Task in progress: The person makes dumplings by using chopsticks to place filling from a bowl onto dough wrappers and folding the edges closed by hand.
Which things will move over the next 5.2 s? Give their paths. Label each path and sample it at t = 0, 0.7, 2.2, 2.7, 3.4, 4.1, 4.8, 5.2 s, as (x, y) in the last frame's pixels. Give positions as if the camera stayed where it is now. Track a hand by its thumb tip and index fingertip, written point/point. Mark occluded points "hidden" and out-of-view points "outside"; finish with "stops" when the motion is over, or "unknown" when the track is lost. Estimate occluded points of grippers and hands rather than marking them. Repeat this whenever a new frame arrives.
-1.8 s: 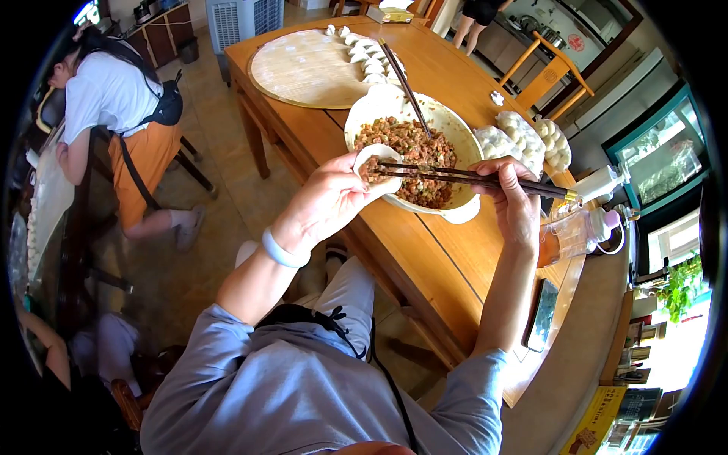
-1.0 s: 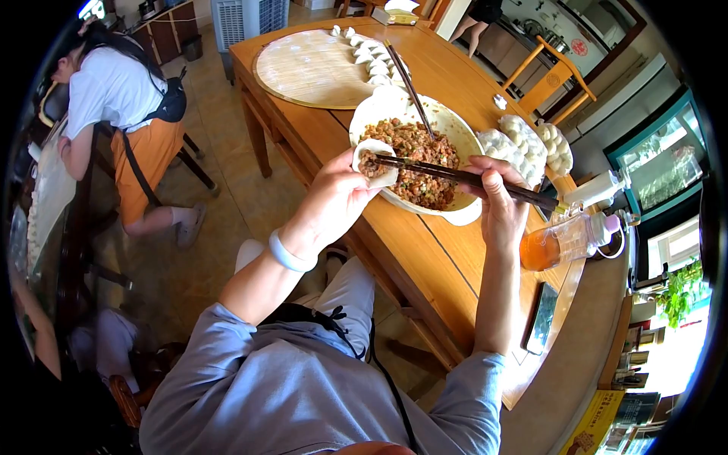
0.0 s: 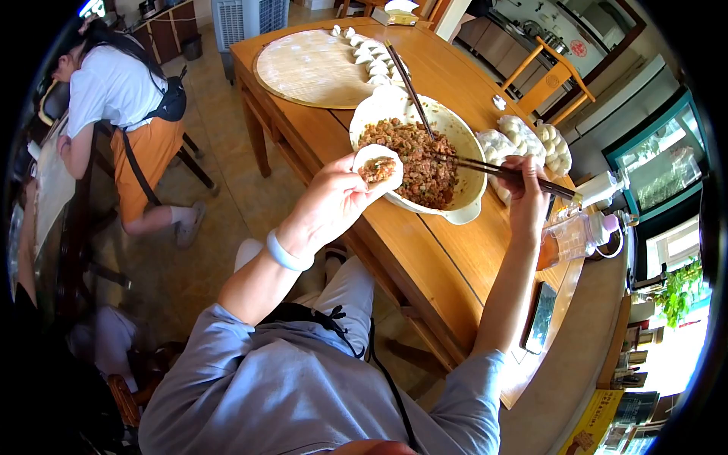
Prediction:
dumpling wrapper with filling: (378, 168) (390, 182) (385, 183) (382, 182) (381, 187) stops
dark chopsticks with gold ends: (500, 172) (474, 178) (467, 188) (468, 184) (480, 180) (469, 183) (463, 186) (464, 179)
left hand: (365, 187)/(389, 156) (375, 201)/(407, 165) (363, 178)/(398, 169) (359, 171)/(392, 169) (358, 175)/(394, 174) (359, 171)/(393, 174) (350, 162)/(387, 170) (353, 164)/(389, 170)
right hand: (532, 157)/(513, 159) (516, 158)/(494, 162) (503, 168)/(484, 166) (513, 162)/(489, 161) (524, 158)/(500, 161) (516, 161)/(495, 164) (502, 165)/(482, 169) (510, 156)/(487, 162)

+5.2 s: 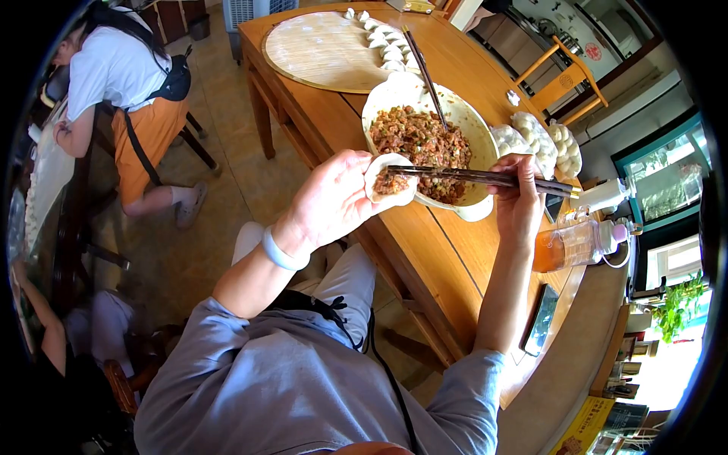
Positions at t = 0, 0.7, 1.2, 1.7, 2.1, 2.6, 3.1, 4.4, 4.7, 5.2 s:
dumpling wrapper with filling: (390, 180) (393, 182) (393, 184) (350, 191) (304, 201) (285, 216) (289, 204) (342, 178) (351, 179) (354, 183)
dark chopsticks with gold ends: (482, 176) (479, 183) (482, 177) (510, 184) (496, 219) (487, 222) (487, 222) (487, 128) (490, 126) (487, 137)
left hand: (367, 153)/(404, 161) (366, 152)/(405, 162) (368, 152)/(408, 163) (321, 167)/(366, 176) (275, 182)/(316, 184) (261, 196)/(299, 198) (263, 188)/(303, 185) (315, 159)/(352, 159) (324, 162)/(361, 163) (327, 165)/(366, 168)
right hand: (530, 157)/(506, 160) (529, 157)/(505, 159) (531, 155)/(509, 158) (513, 159)/(501, 169) (510, 203)/(503, 199) (376, 251)/(373, 250) (366, 245)/(372, 232) (500, 123)/(502, 129) (505, 126)/(504, 127) (497, 129)/(502, 130)

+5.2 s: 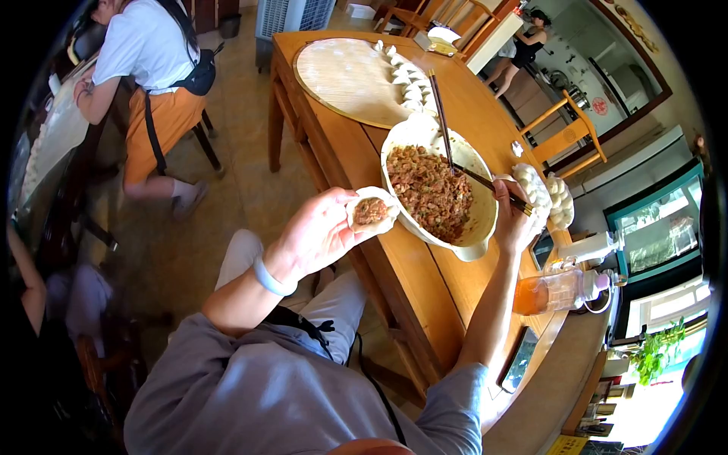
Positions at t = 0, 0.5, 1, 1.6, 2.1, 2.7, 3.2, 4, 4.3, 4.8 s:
dumpling wrapper with filling: (371, 212) (380, 199) (392, 193) (392, 198) (389, 198) (393, 204) (396, 208) (395, 212) (398, 210) (401, 209)
dark chopsticks with gold ends: (493, 187) (514, 203) (502, 209) (484, 203) (489, 207) (478, 205) (477, 204) (474, 211) stops
left hand: (350, 192)/(383, 200) (364, 179)/(395, 187) (373, 167)/(403, 178) (375, 174)/(407, 184) (371, 173)/(398, 184) (377, 178)/(405, 188) (382, 183)/(410, 193) (378, 187)/(409, 197) (382, 186)/(413, 196) (385, 184)/(415, 194)
right hand: (502, 180)/(506, 181) (528, 189)/(520, 192) (572, 212)/(552, 208) (554, 201)/(531, 203) (560, 203)/(536, 206) (549, 198)/(526, 200) (543, 197)/(523, 199) (543, 199)/(519, 203) (547, 201)/(521, 203) (547, 197)/(526, 201)

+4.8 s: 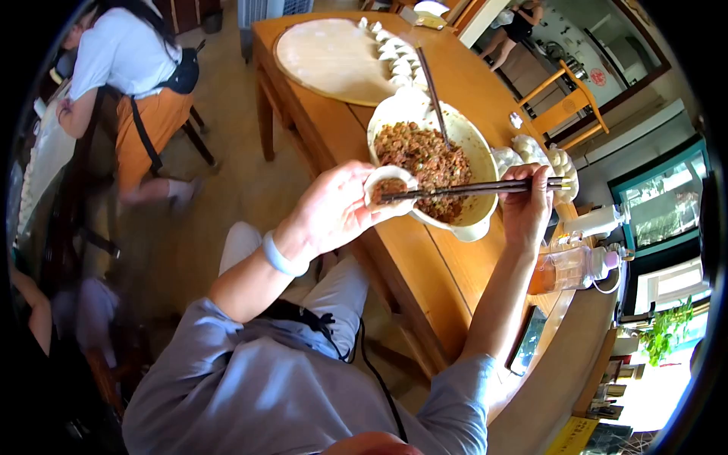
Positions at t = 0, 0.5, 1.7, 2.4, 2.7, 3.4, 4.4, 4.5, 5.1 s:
dumpling wrapper with filling: (390, 191) (394, 190) (362, 207) (366, 199) (389, 175) (398, 185) (399, 197) stops
dark chopsticks with gold ends: (475, 188) (477, 184) (514, 224) (541, 218) (542, 199) (489, 185) (486, 189) (485, 190) (476, 191)
left hand: (371, 165)/(404, 174) (368, 164)/(410, 176) (335, 184)/(374, 194) (340, 168)/(368, 178) (368, 143)/(401, 152) (379, 155)/(413, 161) (380, 167)/(415, 180) stops
right hand: (551, 170)/(528, 175) (550, 167)/(528, 171) (547, 217)/(526, 222) (581, 210)/(559, 208) (610, 219)/(585, 206) (560, 176)/(539, 174) (557, 179)/(536, 180) (555, 180)/(533, 181) (547, 175)/(523, 177)

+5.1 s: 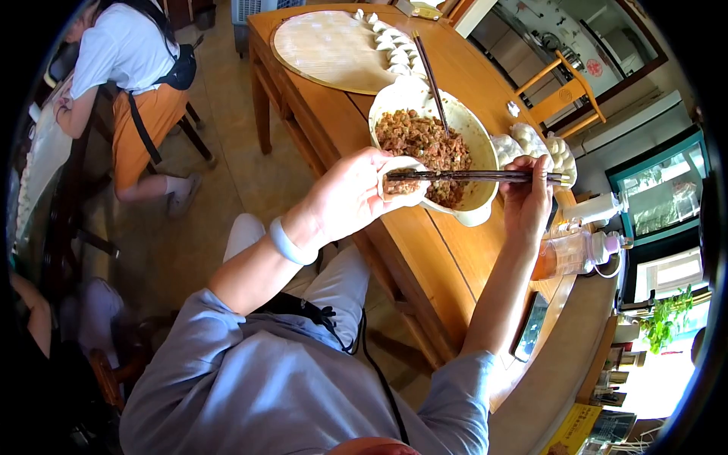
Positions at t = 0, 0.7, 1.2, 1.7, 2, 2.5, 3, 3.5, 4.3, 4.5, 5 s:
dumpling wrapper with filling: (402, 181) (398, 178) (393, 179) (392, 179) (393, 182) (390, 187) (388, 189) stops
left hand: (386, 154)/(419, 166) (380, 151)/(412, 157) (379, 153)/(406, 164) (376, 153)/(403, 164) (376, 156)/(405, 166) (373, 157)/(408, 169) (370, 161)/(404, 172) (371, 162)/(405, 171) (367, 160)/(397, 168) (367, 161)/(397, 171) (363, 160)/(391, 171)

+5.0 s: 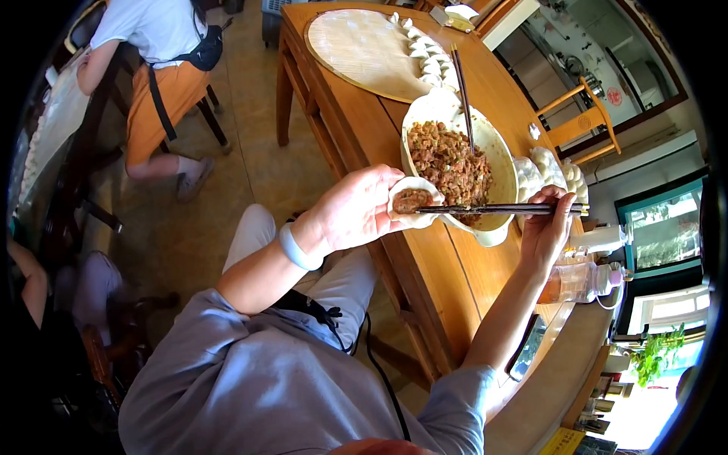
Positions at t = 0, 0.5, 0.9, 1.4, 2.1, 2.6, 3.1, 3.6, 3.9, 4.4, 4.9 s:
dumpling wrapper with filling: (414, 201) (414, 203) (412, 201) (410, 199) (406, 198) (405, 197) (403, 199) (405, 200) (403, 200) (393, 202) (358, 202)
dark chopsticks with gold ends: (503, 208) (501, 203) (492, 197) (488, 198) (505, 203) (495, 201) (493, 205) (489, 206) (493, 208) (505, 199) (511, 242)
left hand: (397, 171)/(424, 185) (401, 171)/(431, 187) (397, 171)/(428, 186) (395, 169)/(424, 184) (390, 168)/(419, 182) (392, 169)/(423, 184) (390, 170)/(421, 185) (389, 169)/(419, 185) (389, 170)/(415, 185) (377, 171)/(408, 185) (333, 174)/(374, 187)
right hand: (574, 198)/(551, 191) (573, 197)/(549, 190) (562, 187)/(538, 185) (557, 188)/(534, 185) (579, 201)/(552, 191) (573, 206)/(546, 191) (566, 207)/(536, 194) (567, 203)/(537, 193) (568, 205)/(538, 197) (579, 200)/(554, 194) (542, 242)/(523, 237)

